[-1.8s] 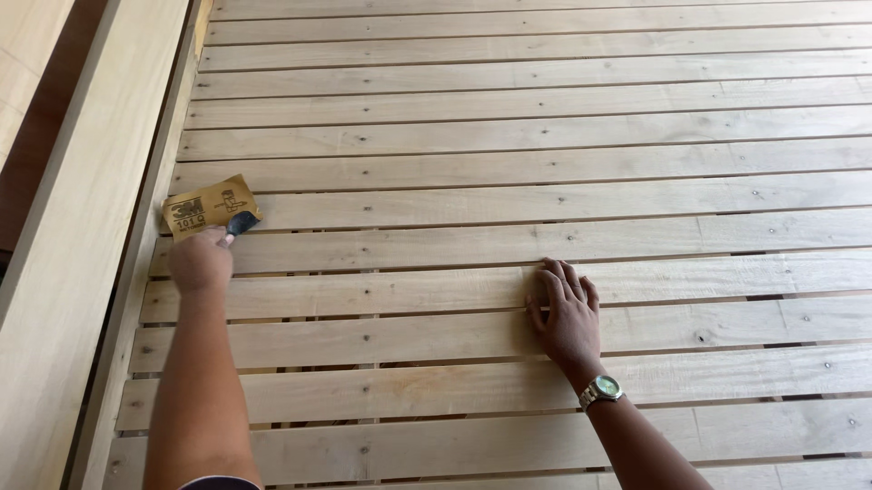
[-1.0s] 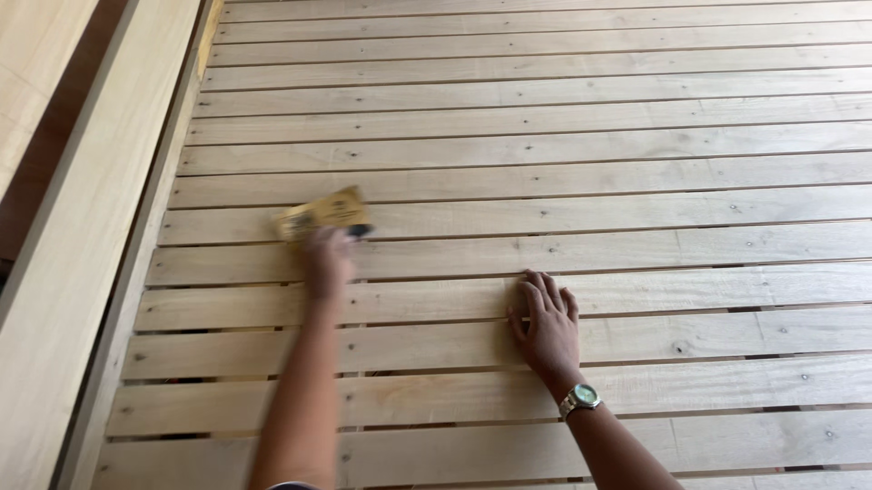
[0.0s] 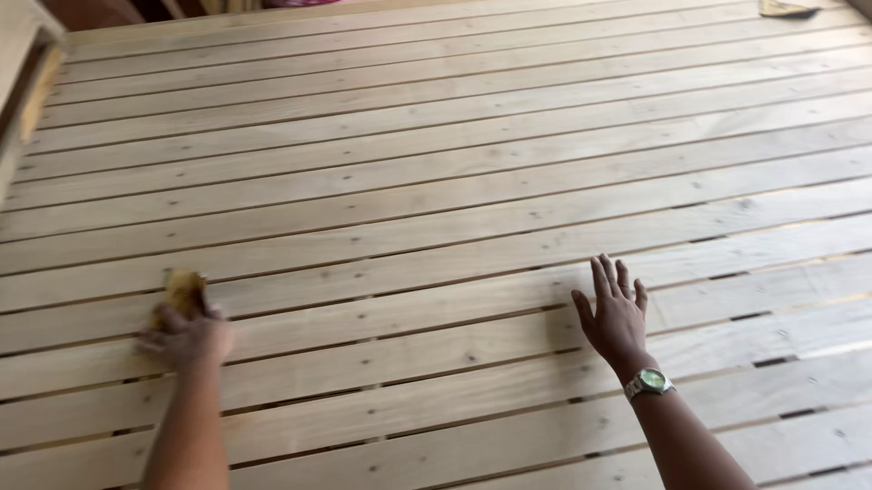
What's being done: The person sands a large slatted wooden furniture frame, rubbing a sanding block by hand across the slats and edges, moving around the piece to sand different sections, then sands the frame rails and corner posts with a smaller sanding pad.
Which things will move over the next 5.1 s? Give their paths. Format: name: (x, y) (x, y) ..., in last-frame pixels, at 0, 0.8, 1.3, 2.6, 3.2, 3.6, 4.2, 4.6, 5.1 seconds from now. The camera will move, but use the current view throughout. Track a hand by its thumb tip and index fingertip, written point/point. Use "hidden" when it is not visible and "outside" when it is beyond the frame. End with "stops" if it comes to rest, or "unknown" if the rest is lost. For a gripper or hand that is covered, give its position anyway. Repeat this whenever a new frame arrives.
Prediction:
yellow and gray sandpaper sheet: (180, 310) (289, 277) (398, 238) (506, 293) (554, 317) (253, 399) outside outside outside
left hand: (223, 301)/(187, 292) (327, 264)/(287, 254) (417, 252)/(395, 222) (529, 323)/(515, 281) (589, 351)/(589, 320) (303, 405)/(284, 380) outside/(339, 480) outside/(540, 487) outside
right hand: (575, 292)/(596, 258) (572, 308)/(584, 275) (572, 312)/(585, 278) (582, 297)/(593, 271) (585, 388)/(600, 353) (603, 455)/(616, 414) outside/(623, 471) outside outside

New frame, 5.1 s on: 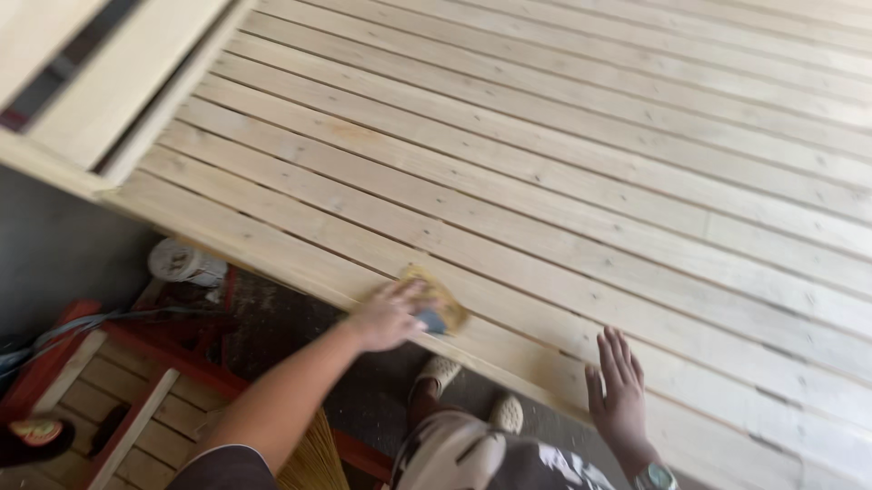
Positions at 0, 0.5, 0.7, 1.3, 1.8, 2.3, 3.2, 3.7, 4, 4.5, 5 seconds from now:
yellow and gray sandpaper sheet: (429, 301) (615, 383) (587, 380) (218, 230) (238, 237) (37, 221) (120, 207) (112, 193) (45, 127) (59, 142) (84, 154)
left hand: (424, 326)/(442, 297) (632, 429)/(640, 410) (604, 423)/(620, 402) (228, 246)/(232, 229) (263, 250)/(256, 231) (15, 227)/(48, 226) (101, 190)/(129, 182) (94, 179)/(131, 175) (59, 136)/(71, 132) (88, 157)/(79, 150) (101, 170)/(123, 166)
right hand: (592, 367)/(603, 335) (628, 363)/(641, 330) (635, 358)/(645, 328) (331, 313)/(331, 283) (290, 286)/(289, 253) (274, 233)/(275, 207) (86, 159)/(98, 138) (70, 139)/(97, 120) (97, 148)/(121, 136) (83, 134)/(105, 138) (75, 133)/(91, 141)

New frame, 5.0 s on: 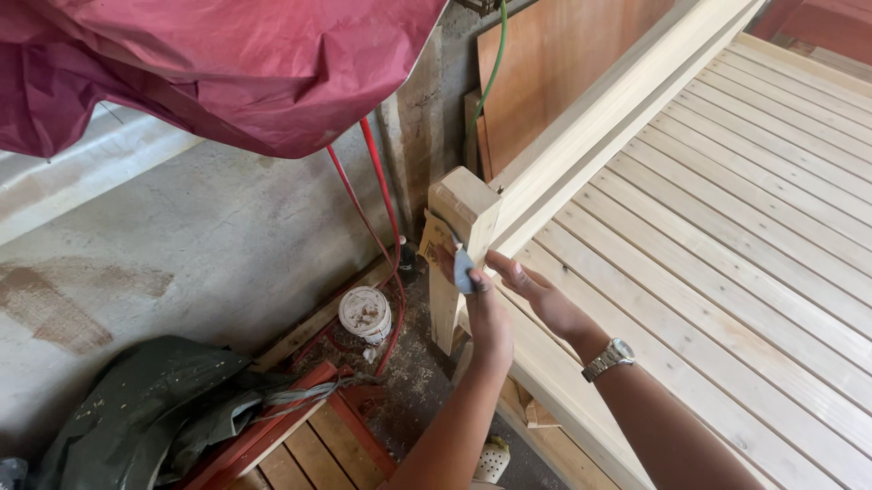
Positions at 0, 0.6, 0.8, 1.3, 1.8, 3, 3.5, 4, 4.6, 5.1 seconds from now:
yellow and gray sandpaper sheet: (447, 250) (465, 216) (519, 286) (536, 281) (488, 248) (499, 250) (494, 206) (490, 204) (475, 180) (470, 186)
left hand: (474, 283)/(462, 266) (496, 281)/(484, 232) (499, 304)/(511, 293) (420, 177)/(432, 155) (426, 181)/(462, 182) (423, 186)/(457, 185) (422, 188)/(457, 190) (430, 182)/(456, 174) (446, 188)/(456, 172) (438, 190)/(439, 173)
right hand: (514, 263)/(487, 255) (570, 249)/(534, 232) (579, 285)/(550, 228) (523, 295)/(559, 271) (463, 263)/(501, 224) (483, 258)/(483, 246) (464, 239)/(499, 202) (443, 235)/(443, 182) (432, 219)/(426, 186) (432, 220)/(429, 179)

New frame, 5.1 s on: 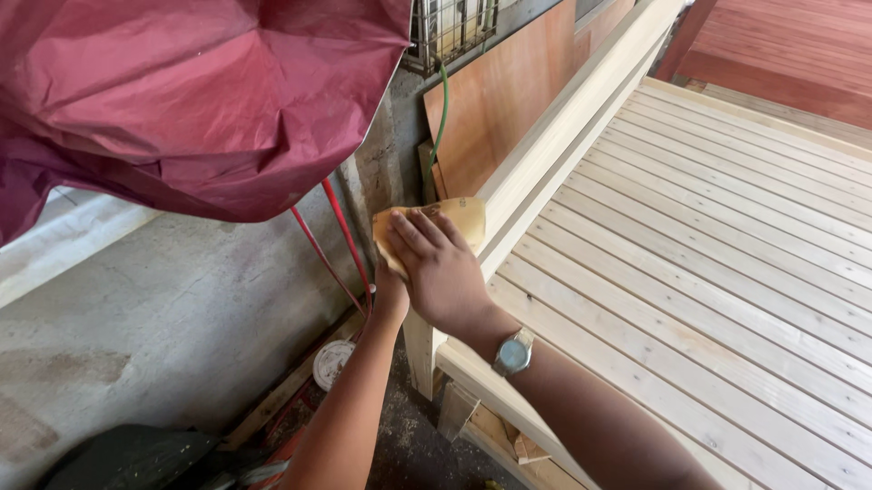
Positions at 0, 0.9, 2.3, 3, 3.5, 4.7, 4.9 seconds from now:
yellow and gray sandpaper sheet: (429, 234) (486, 185) (570, 67) (543, 93) (508, 148) (627, 16) (599, 52)
left hand: (400, 239)/(399, 222) (366, 236)/(389, 234) (421, 188)/(413, 196) (403, 193)/(395, 197) (479, 133)/(467, 126) (575, 114)/(571, 78) (575, 111)/(567, 81)
right hand: (398, 269)/(391, 231) (471, 202)/(469, 179) (557, 53)/(566, 40) (529, 94)/(533, 82) (493, 163)/(490, 145) (620, 8)/(609, 15) (598, 57)/(592, 44)

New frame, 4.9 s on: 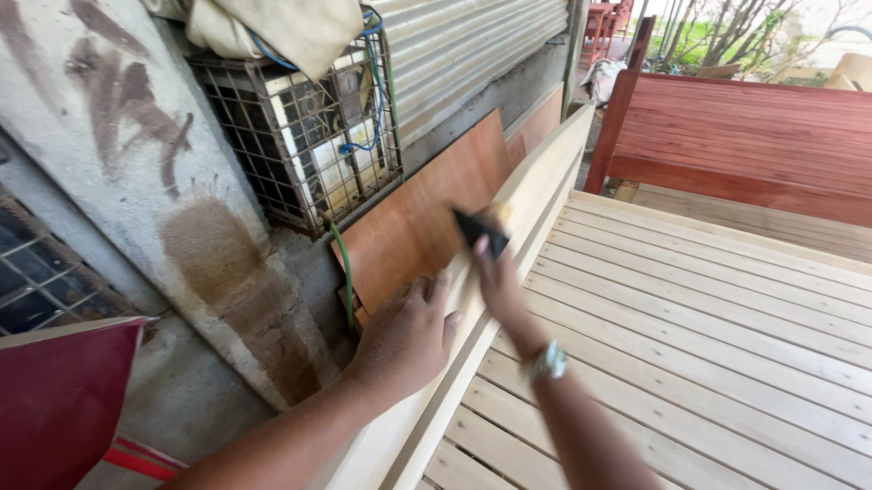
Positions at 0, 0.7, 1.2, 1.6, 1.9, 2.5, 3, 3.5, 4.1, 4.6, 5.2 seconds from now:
yellow and gray sandpaper sheet: (482, 227) (460, 313) (464, 313) (519, 223) (493, 262) (515, 239) (497, 254) (492, 266) (489, 294) (498, 292) (515, 271)
left hand: (455, 316)/(442, 275) (454, 319)/(440, 275) (454, 326)/(463, 279) (459, 325)/(463, 281) (453, 330)/(460, 287) (452, 327)/(460, 285) (452, 327)/(459, 293) (452, 326)/(460, 290) (450, 328)/(462, 295) (448, 313)/(465, 288) (449, 306)/(465, 283)
right hand: (480, 236)/(475, 215) (445, 325)/(462, 290) (436, 314)/(457, 280) (510, 221)/(484, 231) (485, 260)/(484, 263) (518, 228)/(503, 231) (491, 253)/(500, 230) (486, 261)/(496, 225) (485, 298)/(459, 292) (498, 289)/(458, 282) (515, 260)/(475, 265)

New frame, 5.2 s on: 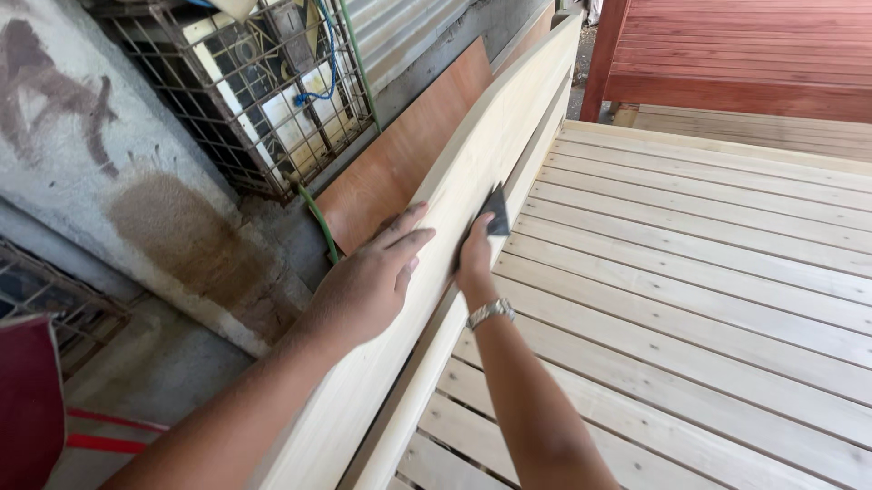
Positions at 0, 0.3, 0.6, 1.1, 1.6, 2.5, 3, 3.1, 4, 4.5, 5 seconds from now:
yellow and gray sandpaper sheet: (495, 212) (410, 350) (447, 254) (330, 457) (355, 390) (351, 349) outside outside (352, 435) (399, 443) outside
left hand: (409, 260)/(427, 232) (416, 255)/(429, 221) (417, 255)/(429, 222) (419, 225)/(411, 190) (254, 461)/(255, 419) (168, 483)/(184, 461) (120, 478)/(148, 474) (91, 489)/(135, 479) outside outside outside
right hand: (491, 201)/(453, 211) (406, 351)/(367, 345) (441, 252)/(440, 241) (287, 475)/(329, 394) (349, 382)/(384, 327) (321, 362)/(310, 382) outside outside (322, 464)/(288, 471) (428, 451)/(403, 429) outside/(433, 489)

